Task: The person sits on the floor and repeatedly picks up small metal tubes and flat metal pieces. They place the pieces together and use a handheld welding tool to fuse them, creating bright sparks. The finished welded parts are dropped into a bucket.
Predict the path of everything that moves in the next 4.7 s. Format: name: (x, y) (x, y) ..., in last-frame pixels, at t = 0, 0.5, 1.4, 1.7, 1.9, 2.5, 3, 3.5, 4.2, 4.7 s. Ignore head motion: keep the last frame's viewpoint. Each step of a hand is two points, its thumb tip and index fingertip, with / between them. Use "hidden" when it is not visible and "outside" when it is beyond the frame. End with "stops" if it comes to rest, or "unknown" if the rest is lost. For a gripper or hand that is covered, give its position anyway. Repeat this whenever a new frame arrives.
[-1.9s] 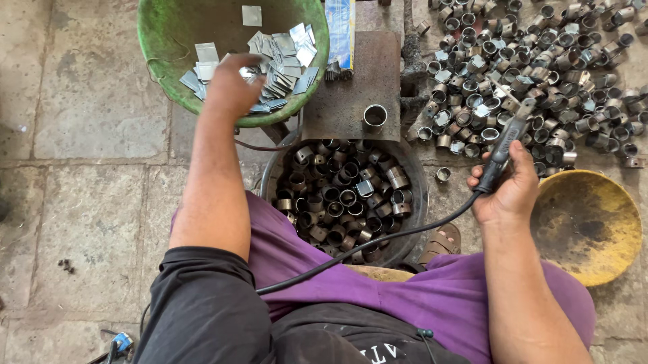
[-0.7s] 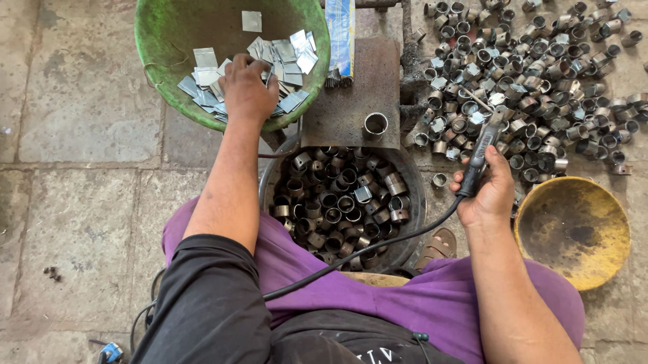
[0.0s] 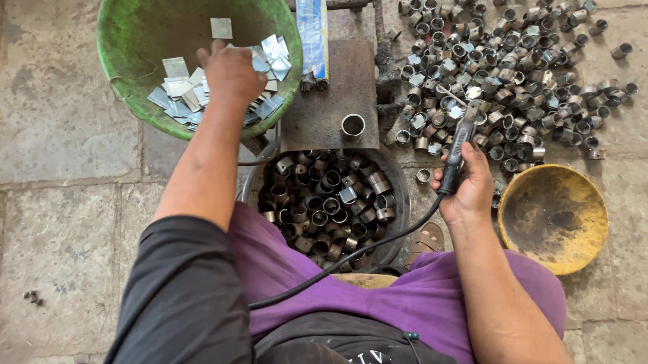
black welding electrode holder: (460, 148) (436, 143) (419, 158) (407, 161) (405, 161) (407, 163) (425, 148) (404, 161) (383, 166) (380, 165)
left hand: (259, 76)/(249, 67) (337, 141)/(328, 120) (345, 138)/(342, 129) (347, 137)/(343, 128) (349, 138)/(344, 129) (341, 137)/(346, 125) (353, 139)/(346, 129) (293, 87)/(275, 55) (305, 90)/(290, 61) (308, 90)/(290, 60)
right hand: (470, 145)/(463, 145) (423, 154)/(435, 136) (389, 180)/(425, 143) (383, 188)/(413, 148) (382, 190)/(412, 149) (384, 190)/(407, 152) (396, 171)/(435, 138) (380, 182)/(416, 148) (361, 192)/(388, 154) (360, 189)/(386, 154)

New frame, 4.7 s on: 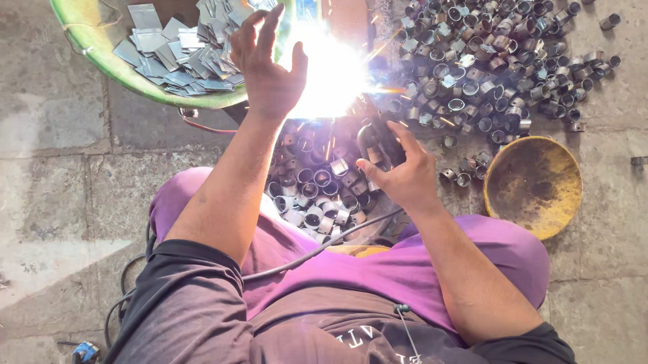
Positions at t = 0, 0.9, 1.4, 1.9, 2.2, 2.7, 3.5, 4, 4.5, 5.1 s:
black welding electrode holder: (381, 136) (433, 118) (461, 116) (573, 131) (541, 125) (519, 126) (497, 121) (488, 123) (465, 123) (427, 124)
short metal tube: (346, 93) (346, 93) (354, 116) (515, 54) hidden hidden hidden hidden hidden hidden
square metal plate: (348, 88) (347, 88) (357, 112) hidden hidden hidden hidden hidden hidden hidden
left hand: (299, 47)/(279, 8) (339, 111)/(346, 51) (349, 132)/(367, 81) (377, 139)/(372, 108) (330, 168)/(333, 158) (354, 161)/(356, 144) (308, 50)/(298, 37) (232, 27)/(221, 15) (338, 109)/(334, 91) (338, 109)/(333, 87)
right hand: (358, 163)/(388, 124) (422, 127)/(443, 109) (454, 123)/(469, 107) (614, 135)/(566, 121) (576, 127)/(542, 121) (550, 121)/(522, 123) (514, 117)/(493, 120) (505, 117)/(484, 119) (465, 122)/(463, 112) (401, 147)/(432, 116)

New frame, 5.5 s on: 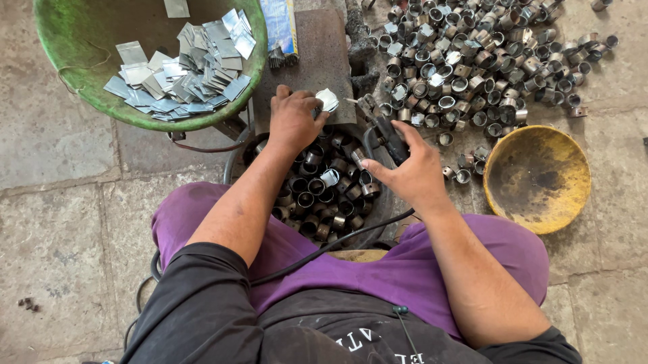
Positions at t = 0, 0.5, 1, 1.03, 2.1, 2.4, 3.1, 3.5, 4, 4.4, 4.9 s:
black welding electrode holder: (387, 133) (379, 136) (377, 136) (377, 136) (399, 125) (372, 138) (359, 142) (358, 141) (418, 119) (429, 117) (506, 110)
short metal tube: (326, 105) (326, 105) (326, 105) (326, 105) (326, 105) (326, 105) hidden hidden (331, 106) (341, 107) (418, 97)
square metal plate: (326, 99) (327, 99) (328, 99) (328, 99) (327, 101) (330, 101) hidden hidden (331, 102) (342, 104) (418, 97)
left hand: (325, 115)/(320, 105) (325, 117)/(321, 105) (326, 118)/(321, 106) (326, 118)/(321, 106) (322, 110)/(323, 92) (297, 79)/(292, 63) (297, 80)/(292, 62) (298, 78)/(293, 57) (327, 129)/(335, 79) (339, 121)/(343, 76) (376, 155)/(378, 122)
right hand: (363, 165)/(393, 124) (356, 165)/(385, 124) (356, 164)/(384, 125) (356, 164)/(384, 125) (375, 145)/(409, 111) (352, 168)/(379, 127) (341, 171)/(366, 128) (341, 168)/(366, 127) (409, 126)/(428, 109) (421, 124)/(439, 108) (516, 111)/(516, 104)

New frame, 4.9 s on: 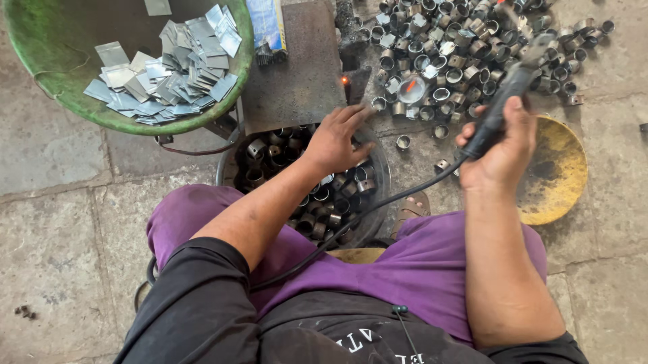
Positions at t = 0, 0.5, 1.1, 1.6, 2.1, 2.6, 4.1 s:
black welding electrode holder: (502, 103) (503, 98) (489, 101) (470, 101) (465, 106) (456, 109) (421, 108)
short metal tube: hidden (362, 149) (366, 135) (327, 97) (334, 100) stops
left hand: (368, 150)/(370, 116) (374, 179)/(371, 161) (360, 141)/(359, 127) (327, 94)/(314, 71) (214, 51)/(204, 21) (221, 63)/(218, 50) (331, 112)/(322, 86)
right hand: (512, 104)/(512, 96) (516, 97)/(509, 96) (504, 95)/(493, 95) (480, 97)/(480, 88) (472, 103)/(474, 93) (464, 105)/(464, 96) (413, 117)/(430, 98)

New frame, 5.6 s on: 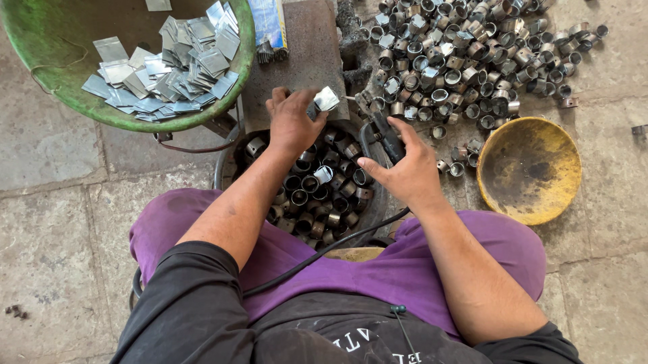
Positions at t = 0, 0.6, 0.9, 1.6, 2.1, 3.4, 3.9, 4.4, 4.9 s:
black welding electrode holder: (385, 131) (380, 134) (379, 135) (395, 118) (370, 132) (391, 115) (409, 117) (468, 101) (539, 106)
left hand: (324, 116)/(319, 93) (327, 116)/(321, 107) (326, 117)/(322, 105) (328, 118)/(322, 105) (310, 92)/(308, 69) (300, 76)/(292, 38) (322, 112)/(336, 67) (328, 200)/(347, 176) (366, 197)/(367, 188)
right hand: (358, 162)/(390, 119) (358, 166)/(386, 123) (357, 165)/(386, 123) (369, 148)/(403, 111) (348, 163)/(379, 121) (367, 143)/(401, 108) (396, 128)/(420, 103) (463, 107)/(478, 90) (562, 99)/(558, 91)

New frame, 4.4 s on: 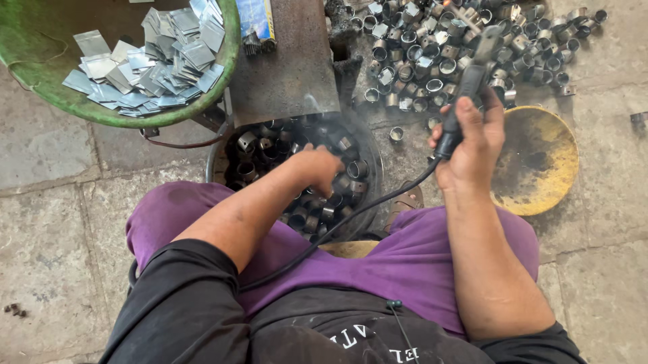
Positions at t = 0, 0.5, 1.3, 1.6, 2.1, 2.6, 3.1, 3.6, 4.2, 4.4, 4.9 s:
black welding electrode holder: (466, 96) (538, 101) (510, 90) (498, 90) (486, 93) (458, 101) (450, 104) (439, 102) (401, 116) (393, 118) (380, 128)
short metal tube: hidden hidden (355, 143) (316, 95) stops
square metal plate: hidden hidden hidden hidden hidden hidden (243, 23) (318, 92) (322, 92) stops
left hand: (325, 197)/(343, 172) (363, 193)/(365, 184) (365, 159)/(363, 154) (311, 93)/(308, 82) (272, 71)/(261, 54) (223, 47)/(209, 31) (248, 47)/(242, 38) (319, 107)/(314, 84) (319, 109)/(315, 86) (321, 107)/(318, 96) (322, 110)/(318, 98)
right hand: (460, 103)/(476, 84) (563, 93)/(558, 84) (523, 86)/(519, 79) (510, 85)/(507, 78) (494, 88)/(492, 85) (464, 95)/(468, 88) (452, 99)/(458, 90) (435, 106)/(448, 92) (380, 140)/(413, 105) (368, 151)/(401, 110) (358, 159)/(388, 117)

